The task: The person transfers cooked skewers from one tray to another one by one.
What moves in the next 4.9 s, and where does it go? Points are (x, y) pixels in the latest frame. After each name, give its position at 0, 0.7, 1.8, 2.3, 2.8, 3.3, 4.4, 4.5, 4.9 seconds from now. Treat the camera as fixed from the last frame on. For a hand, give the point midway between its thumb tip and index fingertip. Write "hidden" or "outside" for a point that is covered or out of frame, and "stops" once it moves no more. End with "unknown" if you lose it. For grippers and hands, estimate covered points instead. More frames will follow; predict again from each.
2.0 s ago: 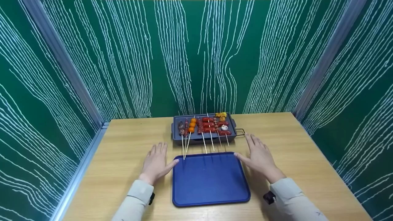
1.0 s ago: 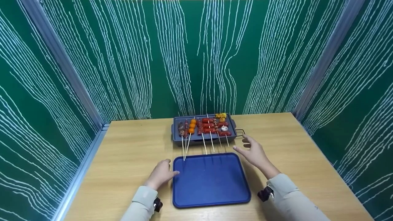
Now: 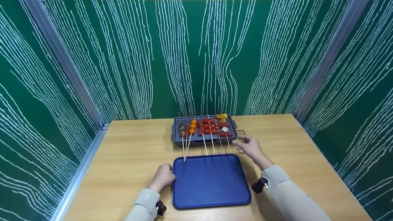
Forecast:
right hand: (243, 139) (238, 141) (235, 141) stops

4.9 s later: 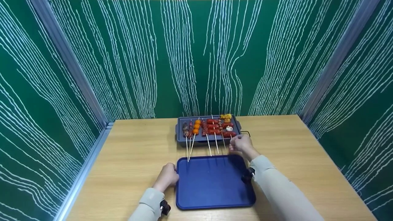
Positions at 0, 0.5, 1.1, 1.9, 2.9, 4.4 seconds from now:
skewer with red sausages, white mushroom and yellow pieces: (229, 128) (229, 127) (228, 125) (230, 125) (233, 125) (238, 135)
right hand: (240, 140) (239, 139) (238, 138) (240, 139) (243, 139) (250, 151)

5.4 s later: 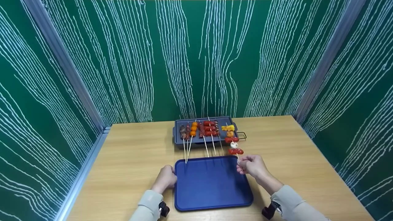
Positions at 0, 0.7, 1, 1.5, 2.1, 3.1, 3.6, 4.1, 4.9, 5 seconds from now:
skewer with red sausages, white mushroom and yellow pieces: (234, 145) (236, 154) (237, 157) (238, 164) (237, 170) (235, 174) stops
right hand: (245, 161) (248, 171) (249, 175) (250, 181) (250, 188) (248, 191) stops

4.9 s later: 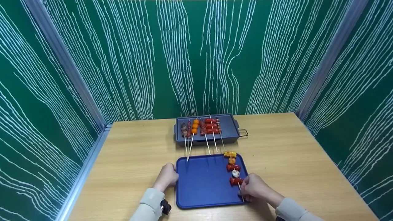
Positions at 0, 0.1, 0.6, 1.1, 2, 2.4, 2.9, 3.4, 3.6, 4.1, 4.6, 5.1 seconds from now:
right hand: (249, 191) (250, 189) (253, 169) (249, 152) (239, 133) (235, 130) (233, 132) (232, 135) (230, 139) stops

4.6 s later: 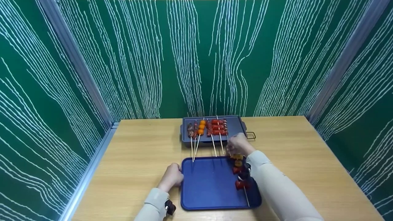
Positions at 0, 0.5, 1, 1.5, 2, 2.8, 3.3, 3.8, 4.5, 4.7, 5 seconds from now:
thin skewer with small brown and white meat pieces: (227, 131) (227, 131) (228, 130) (230, 126) (230, 124) (231, 127) (231, 127) (232, 132) (231, 143) (231, 146) (232, 150)
right hand: (237, 144) (236, 144) (238, 143) (239, 140) (240, 137) (241, 141) (243, 143) (243, 149) (243, 160) (243, 162) (243, 167)

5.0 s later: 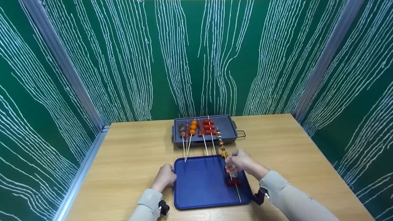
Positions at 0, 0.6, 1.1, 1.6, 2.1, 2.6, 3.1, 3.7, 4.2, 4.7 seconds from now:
thin skewer with small brown and white meat pieces: (223, 148) (223, 155) (223, 162) (222, 168) (222, 170) (222, 173) stops
right hand: (234, 163) (236, 172) (236, 178) (235, 183) (235, 186) (236, 188) (236, 189) (236, 187) (239, 176) (241, 162)

